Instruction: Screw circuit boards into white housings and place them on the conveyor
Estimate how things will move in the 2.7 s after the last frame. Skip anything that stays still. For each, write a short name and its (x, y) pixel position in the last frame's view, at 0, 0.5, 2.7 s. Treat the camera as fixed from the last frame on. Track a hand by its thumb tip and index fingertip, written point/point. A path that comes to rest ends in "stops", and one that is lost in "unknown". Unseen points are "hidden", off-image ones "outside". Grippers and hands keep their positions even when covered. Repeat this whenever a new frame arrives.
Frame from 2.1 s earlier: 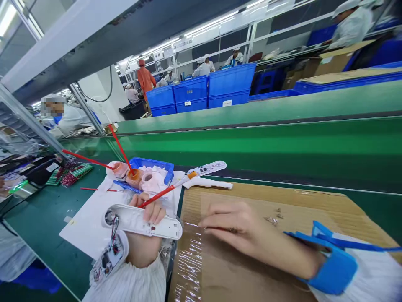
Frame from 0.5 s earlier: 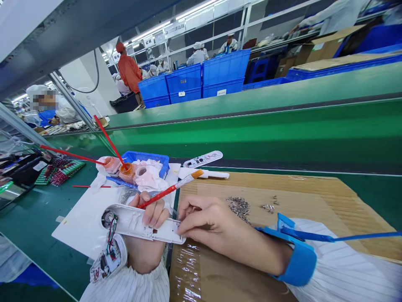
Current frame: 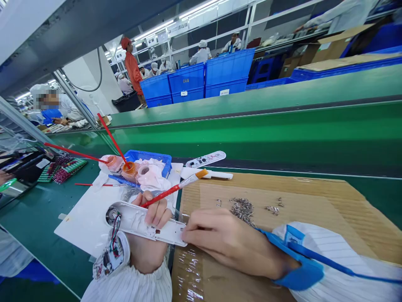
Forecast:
red-handled brush: (173, 190) (173, 189) (113, 230)
white housing with circuit board: (143, 224) (145, 223) (167, 168)
left hand: (145, 193)/(145, 200) (146, 192)/(146, 199) (116, 190)/(125, 180)
right hand: (188, 233)/(185, 243) (191, 234)/(183, 243) (211, 189)/(206, 198)

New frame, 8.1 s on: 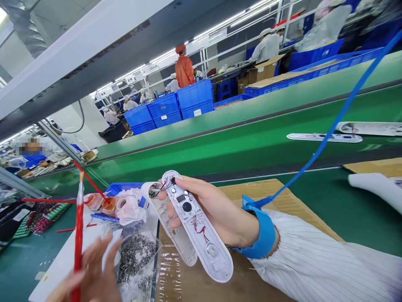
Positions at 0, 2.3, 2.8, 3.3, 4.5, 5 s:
red-handled brush: hidden hidden (96, 259) (91, 263) (107, 238) (135, 234)
white housing with circuit board: (187, 225) (130, 258) (127, 257) (120, 257) (274, 161) (274, 161)
right hand: (173, 177)/(165, 187) (146, 297)/outside outside/(150, 288) (126, 289)/(150, 298) (191, 152)/(186, 160) (319, 219)/(313, 214)

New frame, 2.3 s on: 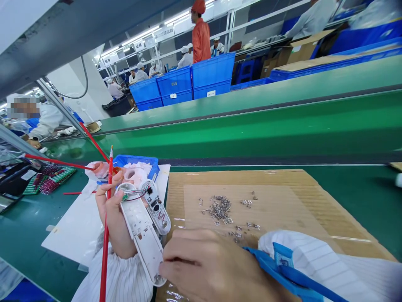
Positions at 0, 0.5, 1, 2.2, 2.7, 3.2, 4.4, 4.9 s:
red-handled brush: hidden (108, 225) (104, 229) (119, 207) (150, 207) (181, 207) (137, 215) (144, 210)
white housing with circuit board: (143, 228) (141, 228) (134, 228) (351, 144) stops
white housing with circuit board: outside outside outside outside outside outside (170, 225) (171, 229)
right hand: (164, 268)/(164, 275) (159, 280)/(164, 258) (144, 259)/(166, 268) (219, 127)/(210, 136) (364, 216)/(355, 210) unknown

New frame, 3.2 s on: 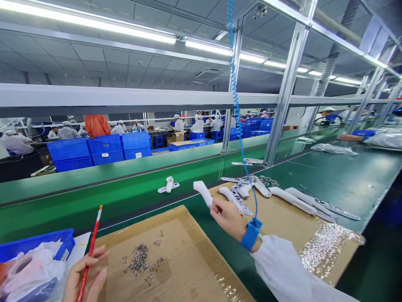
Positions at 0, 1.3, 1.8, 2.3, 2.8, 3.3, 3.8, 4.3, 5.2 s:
red-handled brush: (90, 253) (30, 298) (44, 282) (49, 274) (42, 284) outside (58, 299) (55, 300) (56, 269)
white housing with circuit board: (205, 195) (73, 288) (86, 271) (87, 270) (87, 263) (91, 259) (93, 258) (92, 261) (142, 187)
left hand: (105, 262)/(97, 260) (76, 248)/(62, 235) (83, 247)/(71, 239) (83, 248)/(70, 240) (82, 249)/(75, 237) (85, 257)/(77, 247) (88, 258)/(78, 249) (86, 258)/(77, 250) (82, 260)/(68, 257)

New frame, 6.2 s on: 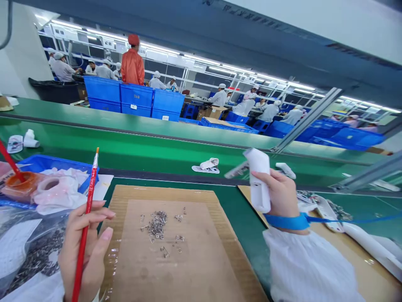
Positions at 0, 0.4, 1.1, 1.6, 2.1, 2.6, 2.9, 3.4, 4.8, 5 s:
red-handled brush: (86, 225) (37, 235) (33, 249) (39, 249) (53, 237) (26, 230) outside (2, 224) (28, 201) (0, 207)
white housing with circuit board: (256, 178) (71, 247) (90, 230) (93, 230) (99, 244) (118, 235) (118, 226) (119, 227) (177, 145) (177, 145)
white housing with circuit board: (24, 141) (24, 141) (24, 141) (24, 141) (24, 141) (24, 141) (24, 141) (24, 141) hidden (131, 138)
left hand: (111, 223)/(102, 218) (89, 241)/(46, 229) (82, 200)/(60, 205) (86, 199)/(65, 205) (99, 217)/(69, 223) (91, 191)/(74, 191) (87, 175)/(86, 170) (92, 182)/(83, 179) (62, 196)/(50, 203) (39, 196)/(22, 200)
right hand: (248, 171)/(247, 176) (79, 268)/(101, 278) (155, 230)/(157, 234) (163, 226)/(157, 233) (158, 223)/(157, 227) (149, 243)/(141, 250) (137, 267)/(131, 280) (137, 265)/(134, 286) unknown

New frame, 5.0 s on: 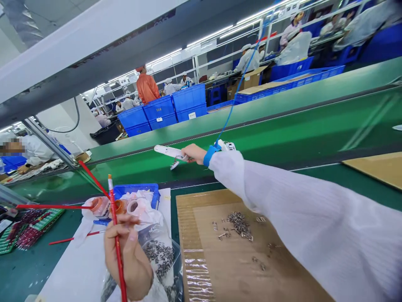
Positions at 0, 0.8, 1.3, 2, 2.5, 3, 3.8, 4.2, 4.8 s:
red-handled brush: (117, 238) (138, 243) (158, 249) (157, 246) (165, 267) (169, 279) (168, 285) (167, 286) (165, 291)
white housing with circuit board: (172, 154) (176, 265) (192, 282) (189, 282) (199, 289) (204, 294) (210, 298) stops
left hand: (133, 226)/(126, 231) (171, 251)/(150, 220) (184, 234)/(166, 226) (183, 238)/(163, 230) (189, 243)/(168, 236) (190, 242)/(172, 237) (191, 246)/(175, 240) (188, 246)/(171, 241) (185, 245)/(170, 240)
right hand: (176, 152)/(177, 155) (193, 255)/(182, 228) (246, 296)/outside (260, 270)/(275, 271) (258, 281)/(264, 292) outside outside outside outside

